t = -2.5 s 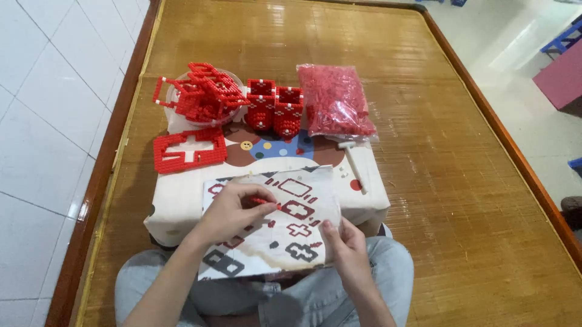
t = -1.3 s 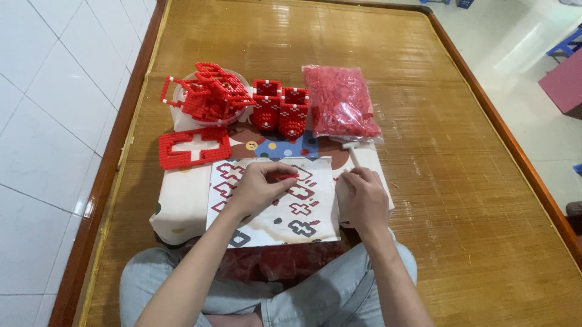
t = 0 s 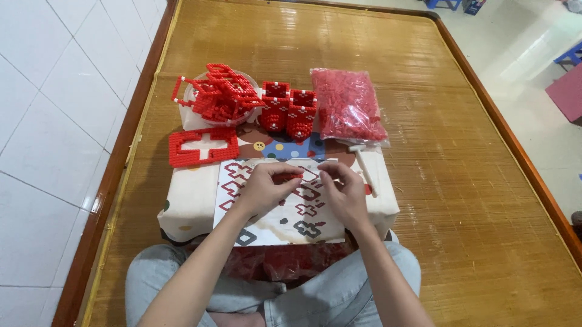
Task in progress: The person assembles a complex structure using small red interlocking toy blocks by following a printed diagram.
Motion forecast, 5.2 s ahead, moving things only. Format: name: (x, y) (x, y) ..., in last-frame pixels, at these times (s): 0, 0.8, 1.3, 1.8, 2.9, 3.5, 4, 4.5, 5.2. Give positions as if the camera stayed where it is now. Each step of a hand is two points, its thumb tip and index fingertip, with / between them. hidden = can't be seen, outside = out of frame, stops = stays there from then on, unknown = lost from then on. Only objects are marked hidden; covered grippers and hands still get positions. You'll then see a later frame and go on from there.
right hand: (321, 173)/(317, 167) (304, 182)/(304, 172) stops

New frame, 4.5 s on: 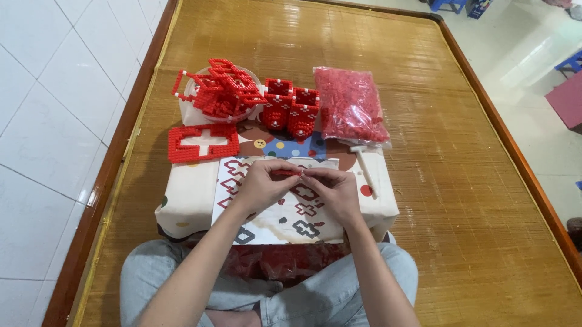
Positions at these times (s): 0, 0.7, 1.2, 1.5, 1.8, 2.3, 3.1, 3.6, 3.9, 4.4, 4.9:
right hand: (305, 180)/(303, 170) (306, 182)/(304, 172) (304, 182)/(302, 173) (302, 181)/(301, 168) (303, 180)/(304, 169) (302, 181)/(302, 173) (306, 177)/(303, 173) (304, 176)/(303, 171) (312, 169)/(310, 165) (373, 176)/(375, 173) (376, 180)/(378, 177)

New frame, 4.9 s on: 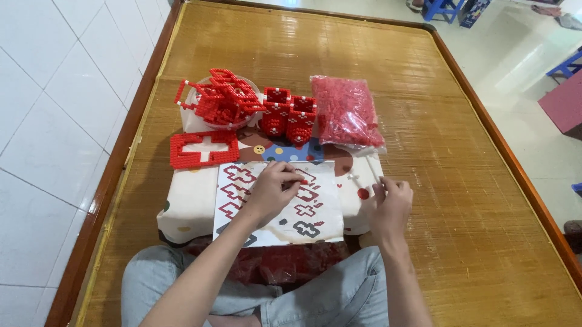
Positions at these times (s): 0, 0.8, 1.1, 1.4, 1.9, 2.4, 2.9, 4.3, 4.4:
small white mallet: (372, 171) (323, 191) stops
right hand: (374, 184)/(376, 181) (336, 209)/(334, 197) stops

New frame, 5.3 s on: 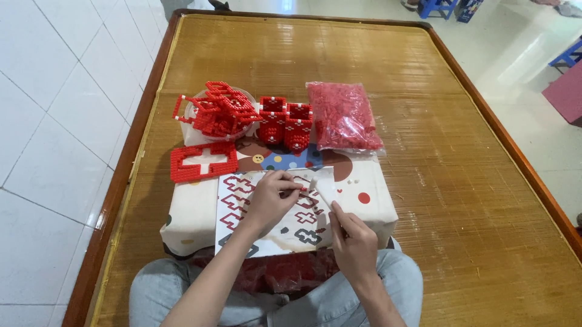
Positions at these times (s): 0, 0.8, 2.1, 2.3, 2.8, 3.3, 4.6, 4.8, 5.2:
small white mallet: (322, 196) (320, 198) (323, 199) (323, 199) (322, 200) (321, 200) (353, 169) stops
right hand: (332, 218)/(331, 204) (330, 221)/(330, 205) (331, 220)/(331, 204) (331, 220)/(331, 205) (332, 221)/(333, 206) (332, 220)/(331, 205) (367, 176)/(365, 171) (361, 175)/(358, 173) (352, 182)/(348, 177)

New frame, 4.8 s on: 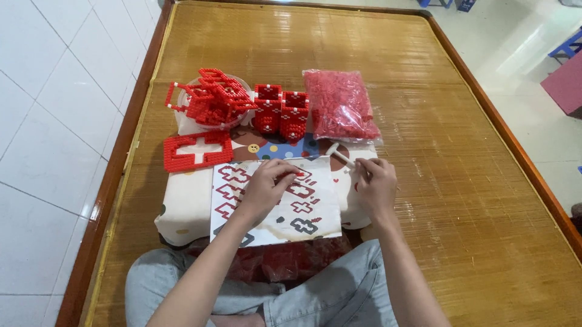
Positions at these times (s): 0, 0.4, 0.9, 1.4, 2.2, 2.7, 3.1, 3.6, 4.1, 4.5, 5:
short strip of red blocks: (294, 175) (293, 171) (287, 172) (281, 158) (283, 177) stops
left hand: (293, 176)/(299, 172) (292, 174)/(298, 170) (293, 178)/(294, 161) (288, 166)/(288, 161) (295, 179)/(295, 171) (295, 179)/(297, 170) (295, 183)/(299, 171) (293, 183)/(296, 173) stops
right hand: (358, 164)/(356, 162) (350, 171)/(345, 166) (347, 168)/(344, 157) (291, 183)/(295, 168) (300, 181)/(298, 170) (299, 181)/(299, 169) (300, 182)/(298, 171) stops

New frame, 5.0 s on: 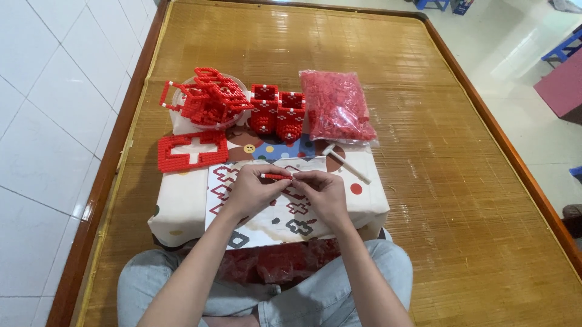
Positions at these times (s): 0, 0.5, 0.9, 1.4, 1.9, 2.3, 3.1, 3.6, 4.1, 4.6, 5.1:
short strip of red blocks: (276, 176) (277, 176) (276, 174) (282, 176) (283, 176) (286, 175) (288, 184) stops
small white mallet: (344, 163) (344, 163) (344, 163) (344, 163) (344, 163) (344, 163) (346, 165) (316, 183) stops
right hand: (295, 185)/(293, 176) (295, 185)/(293, 176) (295, 183)/(293, 175) (293, 181)/(291, 176) (294, 182)/(292, 178) (294, 180)/(292, 176) (359, 177)/(362, 176) (338, 199)/(331, 190) (335, 203)/(329, 191) (335, 205)/(329, 193) (335, 209)/(331, 194)

